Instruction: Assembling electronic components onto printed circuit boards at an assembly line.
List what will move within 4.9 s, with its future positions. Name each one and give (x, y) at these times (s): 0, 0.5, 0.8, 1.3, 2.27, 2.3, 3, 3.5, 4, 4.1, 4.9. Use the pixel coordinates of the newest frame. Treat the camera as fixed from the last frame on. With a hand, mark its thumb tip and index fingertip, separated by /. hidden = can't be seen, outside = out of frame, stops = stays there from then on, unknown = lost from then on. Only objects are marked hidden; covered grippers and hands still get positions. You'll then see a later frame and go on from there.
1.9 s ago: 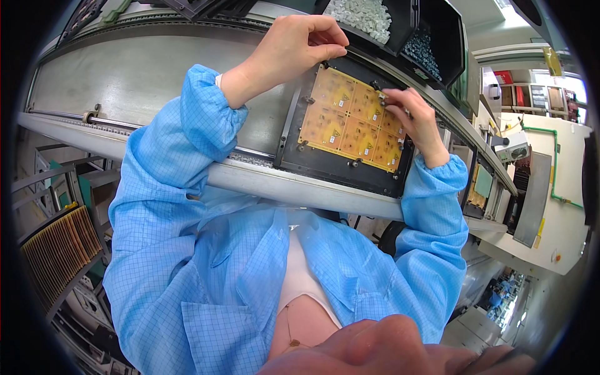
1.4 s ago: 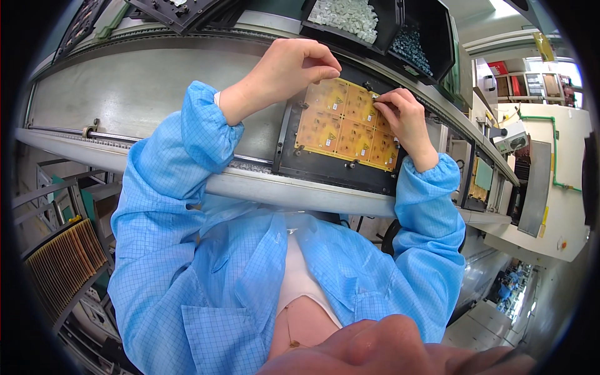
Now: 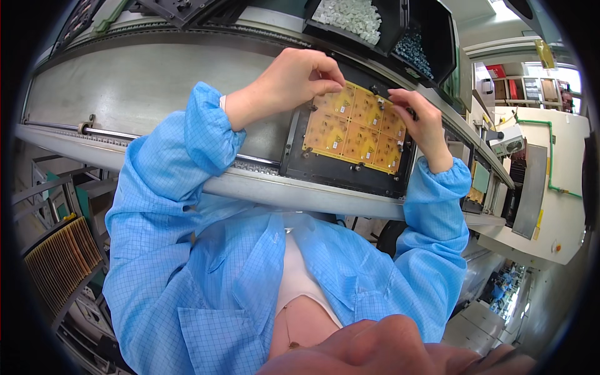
small white connector: hidden hidden hidden hidden hidden hidden (327, 87) (360, 123) stops
small dark capacitor: (389, 98) hidden hidden hidden (366, 99) stops
small dark capacitor: hidden hidden hidden hidden (378, 95) (378, 95) (375, 95) (374, 104) (371, 112) (370, 113) (366, 124)
left hand: (337, 87)/(338, 82) (379, 129)/(385, 121) (358, 150)/(364, 146) (263, 142)/(266, 143) (314, 94)/(314, 89) (314, 94)/(314, 89) (318, 96)/(319, 88) outside (390, 39)/(390, 34) (397, 43)/(394, 35) (340, 101)/(339, 98)
right hand: (396, 103)/(394, 91) (437, 53)/(438, 46) (432, 39)/(432, 36) (423, 46)/(418, 41) (371, 100)/(365, 93) (372, 99)/(365, 92) (369, 99)/(363, 92) (369, 105)/(365, 97) (419, 134)/(413, 126) (418, 133)/(410, 123) (372, 127)/(363, 121)

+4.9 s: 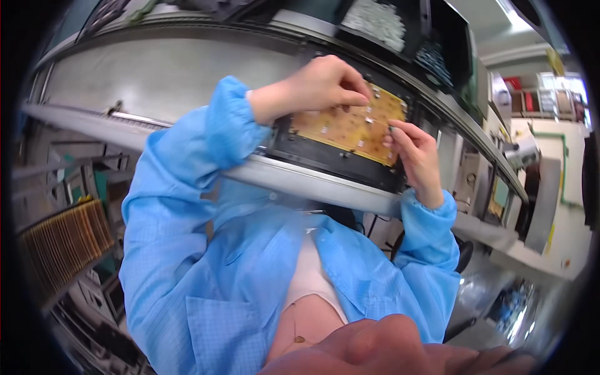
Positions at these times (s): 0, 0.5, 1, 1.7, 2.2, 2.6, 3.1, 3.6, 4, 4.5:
left hand: (366, 101)/(365, 99) (367, 100)/(366, 99) (369, 104)/(367, 98) (371, 100)/(365, 96) (368, 98)/(367, 95) (368, 97)/(368, 94) (369, 92)/(369, 89) (366, 94)/(367, 91) (364, 81)/(363, 74) (360, 71)/(358, 69)
right hand: (396, 131)/(388, 124) (393, 131)/(393, 125) (388, 131)/(390, 128) (387, 130)/(394, 134) (389, 131)/(397, 138) (390, 132)/(397, 141) (391, 133)/(398, 137) (433, 48)/(438, 49) (434, 34)/(436, 32) (447, 38)/(447, 37)

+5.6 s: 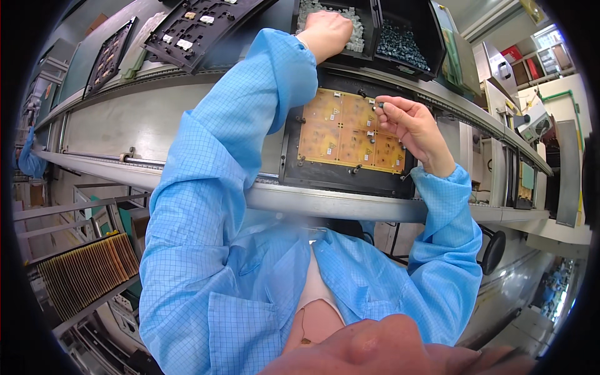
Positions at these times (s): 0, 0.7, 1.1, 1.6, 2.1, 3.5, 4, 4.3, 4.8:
small white connector: hidden hidden hidden hidden hidden (357, 112) (359, 114) (360, 125) (360, 125)
small dark capacitor: (380, 105) (374, 113) (360, 107) (364, 113) (363, 110) (358, 98) stops
small dark capacitor: hidden hidden hidden hidden hidden (386, 35) (383, 95) (379, 126) (375, 132)
left hand: (335, 36)/(334, 34) (375, 48)/(370, 43) (341, 101)/(340, 97) (345, 100)/(344, 96) (349, 94)/(347, 88) (351, 113)/(350, 109) (353, 118)/(360, 112) (342, 107)/(350, 101) (343, 118)/(348, 114)
right hand: (388, 105)/(376, 97) (381, 116)/(374, 107) (371, 112)/(369, 107) (379, 115)/(379, 110) (382, 112)/(379, 107) (396, 41)/(392, 35) (389, 102)/(382, 95) (384, 128)/(377, 120) (384, 137)/(382, 130)

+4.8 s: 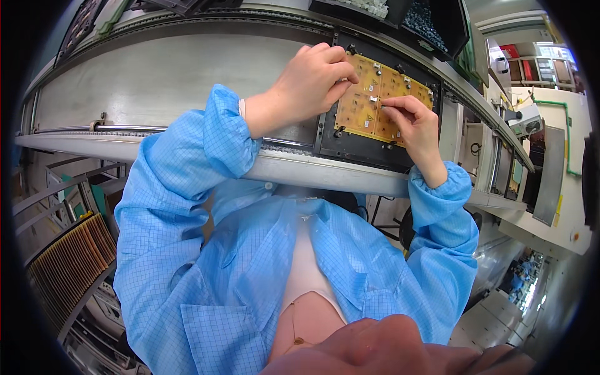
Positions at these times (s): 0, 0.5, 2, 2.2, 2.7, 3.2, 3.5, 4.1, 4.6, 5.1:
green cover plate: (115, 4) (115, 4) (115, 4) (115, 4) (102, 12) (267, 40) (299, 77) (293, 72) (299, 75) (294, 77)
small dark capacitor: (381, 104) (375, 108) (268, 110) (268, 110) (268, 110) hidden hidden hidden hidden hidden
right hand: (387, 110)/(385, 102) (385, 109)/(384, 103) (399, 125)/(394, 118) (405, 120)/(398, 117) (395, 99)/(389, 96) (398, 97)/(391, 93) (397, 100)/(391, 95) (377, 107)/(377, 99) (366, 108)/(368, 104) (357, 120)/(368, 105)

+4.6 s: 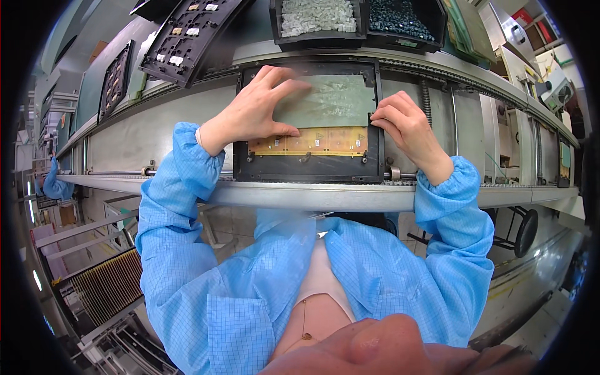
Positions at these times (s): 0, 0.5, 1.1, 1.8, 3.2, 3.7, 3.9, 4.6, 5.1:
yellow circuit board panel: (309, 137) (309, 137) (309, 137) (309, 137) (309, 137) (309, 137) (309, 137) (309, 137) (324, 138)
black carrier pallet: (308, 127) (308, 127) (308, 127) (308, 127) (308, 127) (308, 127) (308, 127) (308, 127) (328, 127)
green cover plate: (317, 102) (302, 108) (301, 111) (303, 107) (330, 96) (328, 105) stops
left hand: (293, 133)/(309, 86) (287, 129)/(298, 83) (260, 125)/(256, 119) (281, 126)/(281, 93) (274, 132)/(281, 85) (323, 74)/(317, 73) (327, 74)/(319, 73) (302, 123)/(305, 80) (312, 110)/(316, 75)
right hand: (378, 121)/(378, 117) (371, 132)/(377, 117) (313, 133)/(302, 89) (334, 109)/(333, 75) (386, 119)/(392, 109) (397, 121)/(402, 117) (394, 121)/(400, 115) (386, 117)/(391, 113) (328, 120)/(330, 110)

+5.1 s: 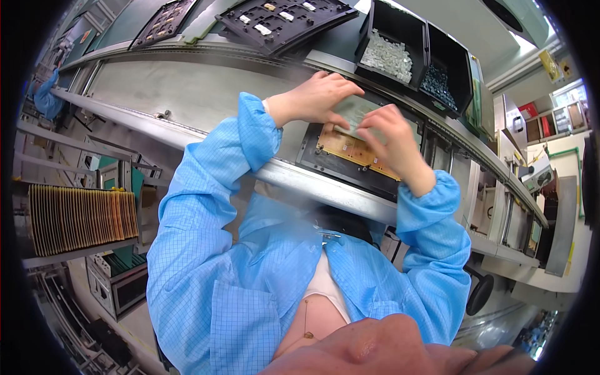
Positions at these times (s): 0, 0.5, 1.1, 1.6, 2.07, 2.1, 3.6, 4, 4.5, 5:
yellow circuit board panel: (358, 150) (399, 175) (474, 211) (474, 211) (474, 211) (474, 211) hidden hidden hidden hidden
black carrier pallet: (364, 142) (401, 165) (478, 199) (478, 199) (478, 199) (478, 199) hidden hidden hidden hidden
green cover plate: (369, 120) (407, 156) (482, 186) (482, 186) (482, 186) (482, 186) hidden hidden hidden hidden
black carrier pallet with white pads: (286, 19) (286, 19) (269, 22) (307, 122) (351, 140) (351, 140) (388, 156) stops
yellow circuit board panel: hidden hidden hidden hidden hidden hidden (66, 220) (176, 150) (387, 104) (388, 134)
left hand: (344, 123)/(357, 93) (252, 45)/(242, 53) (231, 42)/(237, 45) (224, 131)/(233, 124) (289, 127)/(292, 135) (290, 127)/(293, 135) (77, 236)/(73, 233) (186, 218)/(193, 210) (329, 148)/(332, 134) (308, 129)/(317, 120)
right hand: (361, 136)/(365, 128) (337, 189)/(342, 182) (430, 207)/(432, 205) (405, 148)/(383, 140) (413, 152)/(397, 155) (413, 153)/(397, 155) (435, 162)/(432, 150) (377, 163)/(363, 141) (419, 93)/(411, 84) (404, 114)/(396, 109)

